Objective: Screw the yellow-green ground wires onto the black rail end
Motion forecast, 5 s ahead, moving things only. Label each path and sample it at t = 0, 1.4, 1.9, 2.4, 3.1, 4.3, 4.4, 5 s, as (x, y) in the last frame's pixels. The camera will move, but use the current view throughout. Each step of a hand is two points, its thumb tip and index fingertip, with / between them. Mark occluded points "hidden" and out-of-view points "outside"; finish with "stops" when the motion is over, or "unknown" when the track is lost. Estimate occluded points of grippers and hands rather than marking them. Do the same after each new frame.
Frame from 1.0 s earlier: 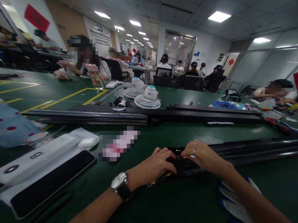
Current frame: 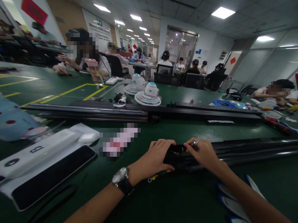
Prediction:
left hand: (173, 172)/(178, 146) (173, 169)/(183, 142) stops
right hand: (184, 146)/(184, 148) (186, 145)/(186, 147) (186, 148)/(185, 149) (186, 148)/(185, 149) (189, 149)/(188, 151) (184, 148)/(183, 151) stops

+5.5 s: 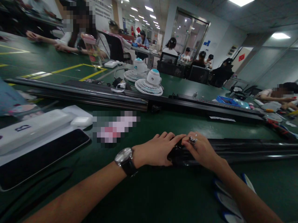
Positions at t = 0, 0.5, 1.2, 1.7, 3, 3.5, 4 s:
small metal screwdriver: (191, 140) (193, 138) (193, 135) (189, 136) (212, 141) (207, 139) (204, 140)
left hand: (173, 163)/(185, 136) (172, 160)/(179, 146) (172, 161)/(173, 158) (173, 162)/(172, 161) (179, 145)/(181, 148) (179, 145)/(181, 148) (177, 144)/(178, 146)
right hand: (185, 142)/(184, 145) (186, 141)/(184, 144) (187, 137)/(185, 140) (185, 140)/(184, 142) (205, 138)/(201, 139) (200, 139)/(197, 141) (199, 139)/(195, 140)

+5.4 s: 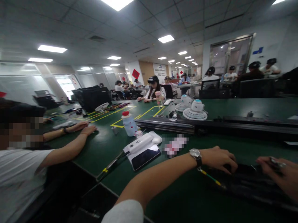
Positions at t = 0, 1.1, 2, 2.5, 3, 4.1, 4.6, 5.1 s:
small metal screwdriver: (274, 164) (268, 155) (269, 159) (270, 158) (268, 159) (271, 158) stops
left hand: (233, 175)/(234, 175) (224, 164)/(229, 161) (223, 159)/(223, 158) (224, 156)/(225, 156) (226, 159)/(225, 157) (227, 163)/(227, 160) (233, 165)/(235, 165) (230, 162)/(231, 161)
right hand: (273, 170)/(260, 165) (258, 154)/(256, 155) (257, 155)/(255, 158) (257, 156)/(256, 158) (256, 156)/(255, 159) (259, 155)/(257, 157) (258, 153)/(256, 155) (258, 153)/(255, 156)

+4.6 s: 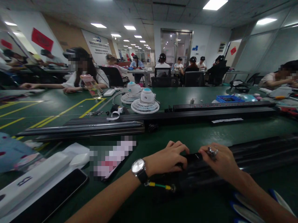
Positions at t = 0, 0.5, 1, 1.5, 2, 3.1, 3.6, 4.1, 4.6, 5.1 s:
small metal screwdriver: (210, 153) (213, 156) (194, 177) (190, 175) (193, 184) (192, 190) (194, 191) (192, 198) (201, 182) (195, 186)
right hand: (202, 152)/(200, 154) (202, 155)/(200, 157) (185, 181)/(184, 186) (185, 179)/(182, 182) (185, 187)/(182, 190) (183, 195)/(181, 196) (180, 200)/(183, 193) (180, 204)/(181, 202) (191, 186)/(188, 186) (187, 189)/(184, 190)

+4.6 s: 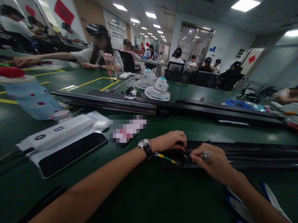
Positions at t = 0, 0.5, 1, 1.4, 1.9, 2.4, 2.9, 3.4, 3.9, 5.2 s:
small metal screwdriver: (203, 156) (198, 158) (198, 159) (203, 155) (211, 149) (208, 150) (213, 148) (200, 158) (198, 159) (201, 159)
left hand: (184, 151)/(186, 150) (184, 151)/(185, 151) (184, 151)/(187, 151) (185, 150)/(187, 150) (183, 150)/(186, 150) (182, 147)/(188, 147) (181, 150)/(192, 135) (186, 152)/(190, 143) stops
right hand: (194, 158)/(191, 158) (190, 159)/(187, 161) (191, 159)/(188, 161) (195, 155)/(193, 157) (200, 147)/(198, 152) (199, 147)/(197, 151) (203, 145)/(201, 148) (188, 158)/(189, 162) stops

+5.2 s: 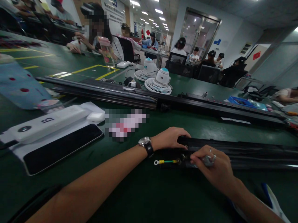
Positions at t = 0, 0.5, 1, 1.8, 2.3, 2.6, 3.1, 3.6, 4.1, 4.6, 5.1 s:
small metal screwdriver: (205, 160) (203, 162) (206, 167) (205, 160) (208, 165) (209, 161) (202, 160) (206, 150) (199, 148) (196, 154) (203, 150)
right hand: (193, 159)/(193, 161) (193, 160)/(193, 163) (193, 162)/(194, 165) (195, 161)/(195, 164) (194, 162)/(194, 166) (196, 160)/(195, 164) (192, 161)/(190, 164) (196, 152)/(195, 155) (190, 155)/(188, 155) (188, 158)/(186, 159) (192, 154)/(189, 155)

